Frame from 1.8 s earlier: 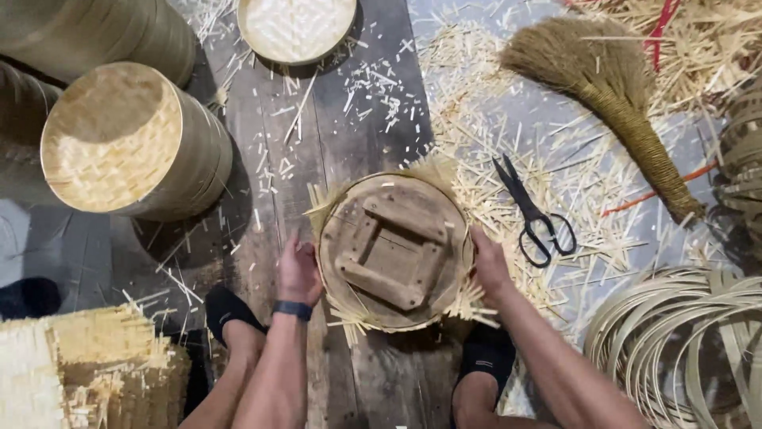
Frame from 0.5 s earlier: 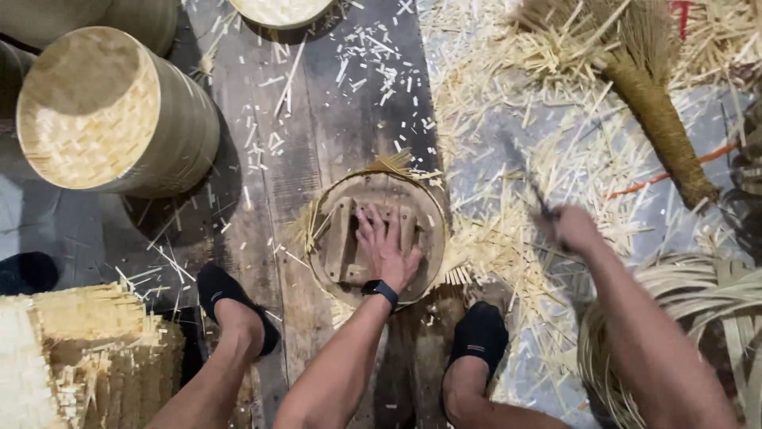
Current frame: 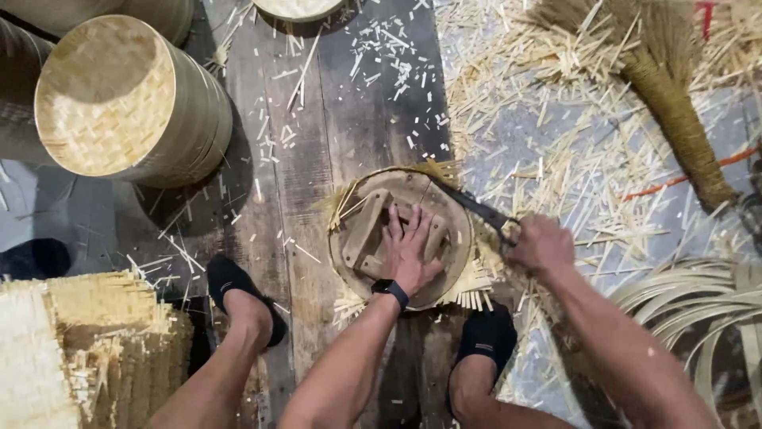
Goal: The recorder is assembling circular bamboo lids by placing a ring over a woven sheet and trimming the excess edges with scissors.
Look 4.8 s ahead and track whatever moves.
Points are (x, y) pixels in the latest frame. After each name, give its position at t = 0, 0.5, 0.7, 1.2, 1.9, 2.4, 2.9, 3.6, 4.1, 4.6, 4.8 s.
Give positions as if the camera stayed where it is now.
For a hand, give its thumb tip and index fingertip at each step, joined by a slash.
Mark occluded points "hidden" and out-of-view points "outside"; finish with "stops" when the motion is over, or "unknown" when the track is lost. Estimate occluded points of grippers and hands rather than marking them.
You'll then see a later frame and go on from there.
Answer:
black scissors: (486, 213) (489, 206) (466, 196) (464, 197) (482, 200) (480, 206) (470, 200) (458, 195) (451, 191) (454, 193) (463, 200)
round wooden mold: (400, 238) (402, 242) (402, 243) (397, 238) (397, 240) (395, 245) (388, 241) stops
round woven bamboo lid: (400, 238) (402, 242) (402, 243) (397, 238) (397, 240) (395, 245) (388, 241) stops
left hand: (438, 266)/(429, 212) (427, 277)/(438, 224) (427, 280)/(440, 227) (445, 250)/(402, 213) (422, 286)/(412, 230) (431, 246)/(372, 210) (435, 253)/(395, 201) (418, 288)/(415, 221) (389, 287)/(422, 242) (432, 279)/(400, 227) (419, 292)/(404, 237)
right hand: (495, 243)/(525, 241) (504, 224)/(536, 221) (505, 219)/(521, 214) (502, 216)/(518, 214) (492, 238)/(533, 238) (507, 219)/(525, 221) (502, 225)/(517, 217) (486, 203)/(506, 207) (485, 215)/(500, 208) (496, 208)/(508, 210) (492, 212)/(517, 212)

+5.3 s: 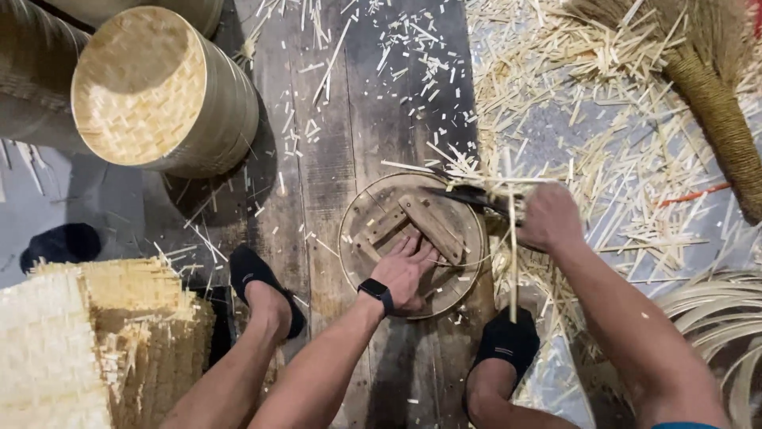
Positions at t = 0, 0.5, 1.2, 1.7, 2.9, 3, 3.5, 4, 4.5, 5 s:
black scissors: (476, 198) (477, 193) (595, 178) (586, 199) stops
round wooden mold: (412, 244) (409, 244) (414, 251) (408, 260) (412, 257) (412, 251) (411, 241) (435, 223) (455, 236) (465, 249)
round woven bamboo lid: (412, 244) (408, 244) (419, 247) (414, 254) (410, 259) (408, 255) (407, 248) (405, 215) (335, 180) (407, 233)
left hand: (417, 308)/(433, 250) (402, 291)/(427, 264) (426, 203)/(429, 201) (463, 199)/(453, 194) (342, 280)/(341, 280) (343, 278)/(341, 280) (355, 293)/(358, 288) (361, 273)/(346, 238) (228, 159)/(241, 202) (338, 176)/(329, 180)
right hand: (521, 224)/(541, 223) (533, 200)/(541, 210) (590, 233)/(637, 217) (480, 247)/(481, 254) (469, 294)/(469, 295) (469, 291)/(474, 290) (437, 268)/(452, 244) (425, 235)/(412, 221) (506, 255)/(468, 240) (494, 302)/(505, 299)

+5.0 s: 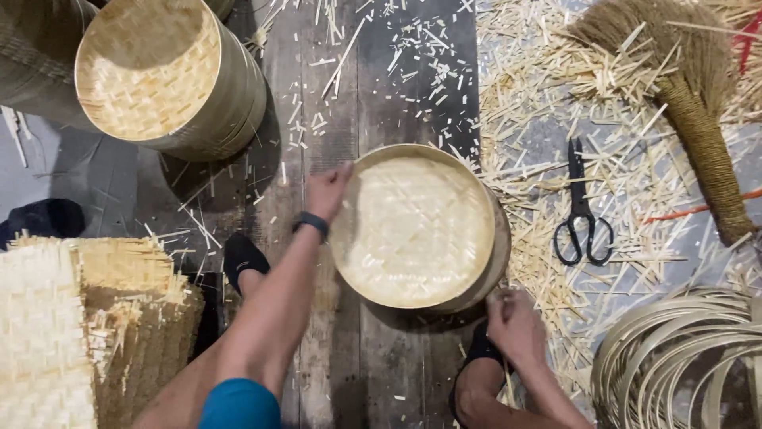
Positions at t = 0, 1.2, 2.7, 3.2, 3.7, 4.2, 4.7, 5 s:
round woven bamboo lid: (412, 226) (127, 64) (134, 80) stops
square woven bamboo sheet: hidden outside outside outside outside outside (393, 235) (401, 230)
left hand: (350, 166)/(339, 171) (167, 145)/(174, 128) (178, 157)/(141, 114) (93, 377)/(26, 385) outside outside (393, 330)/(409, 303) (333, 237)/(322, 236)
right hand: (492, 298)/(502, 297) (505, 306)/(508, 297) (497, 297)/(501, 291) (425, 306)/(417, 317) (446, 310)/(440, 310) (454, 299)/(446, 303) (475, 243)/(476, 238) (475, 243)/(486, 235)

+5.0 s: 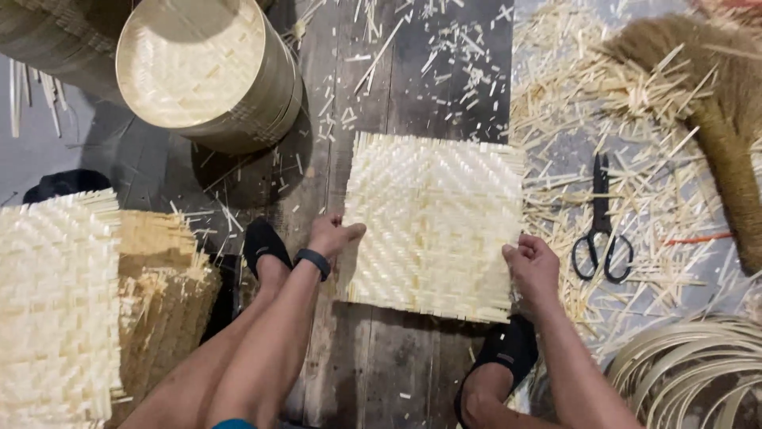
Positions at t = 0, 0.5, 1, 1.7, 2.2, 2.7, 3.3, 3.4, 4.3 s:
square woven bamboo sheet: (433, 226) (467, 209) (442, 222) (405, 210) (446, 216) stops
thin bamboo ring: hidden hidden hidden hidden outside (528, 248) (469, 186) (454, 171) (441, 211)
left hand: (362, 227)/(350, 226) (417, 261)/(417, 253) (370, 226)/(356, 222) (361, 216)/(341, 207) (485, 185)/(492, 194) (413, 189)/(426, 182) (348, 173)/(359, 193) (340, 174)/(352, 190) (366, 210)/(359, 205)
right hand: (506, 246)/(516, 239) (438, 267)/(444, 244) (435, 263)/(440, 227) outside outside (753, 175)/(713, 159) (620, 126)/(604, 154) (599, 132)/(555, 151) (519, 215)/(528, 210)

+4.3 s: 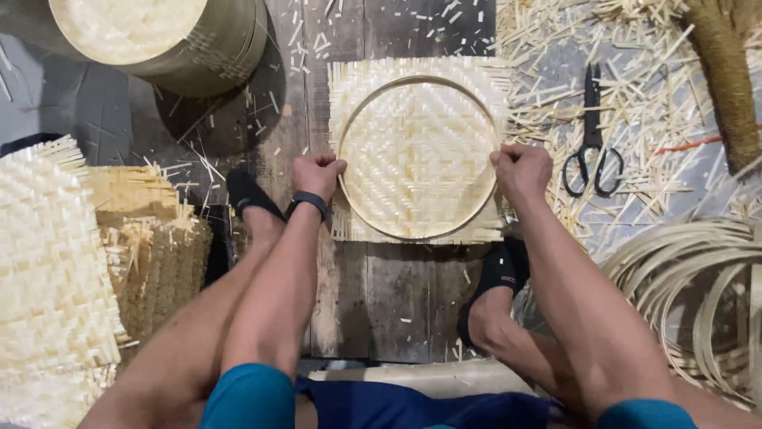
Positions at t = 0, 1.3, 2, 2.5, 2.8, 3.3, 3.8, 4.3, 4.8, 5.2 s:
square woven bamboo sheet: (419, 150) (435, 143) (436, 152) (428, 165) (424, 165) (421, 166) (417, 167) (421, 153) (423, 157) (435, 168)
thin bamboo ring: (418, 157) (443, 157) (436, 154) (428, 170) (423, 168) (421, 170) (419, 171) (421, 158) (421, 163) (433, 167)
left hand: (342, 163)/(334, 159) (421, 90)/(431, 79) (424, 68)/(411, 88) (421, 83)/(410, 100) (423, 84)/(410, 102) (384, 75)/(393, 80) (348, 113)/(351, 131) (345, 128)/(334, 132) (345, 143)/(364, 137) (347, 128)/(358, 142)
right hand: (496, 155)/(504, 149) (395, 228)/(401, 183) (444, 80)/(448, 83) (475, 75)/(477, 72) (481, 94)/(479, 126) (411, 55)/(415, 60) (369, 91)/(404, 104) (589, 158)/(598, 156) (513, 144)/(487, 151) (530, 152)/(510, 158)

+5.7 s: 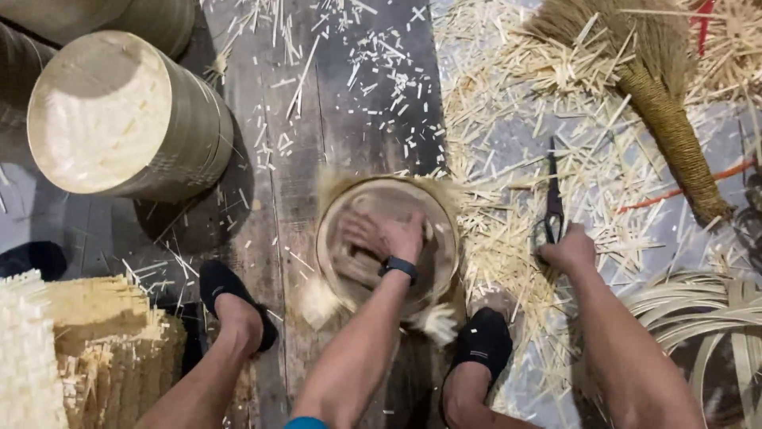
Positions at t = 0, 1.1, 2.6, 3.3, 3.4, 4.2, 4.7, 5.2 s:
black scissors: (554, 205) (469, 208) (471, 238) (441, 201) (445, 201) (439, 194) stops
left hand: (418, 212)/(354, 210) (424, 263)/(404, 207) (435, 226)/(380, 218) (439, 259)/(397, 222) (439, 266)/(398, 223) (416, 299)/(409, 242) (430, 238)/(371, 212) (422, 269)/(390, 215)
right hand: (547, 247)/(575, 227) (486, 234)/(513, 219) (490, 263)/(503, 275) (469, 222)/(498, 226) (481, 224)/(500, 220) (470, 225)/(498, 213) (454, 221)/(489, 215) (473, 212)/(488, 217)

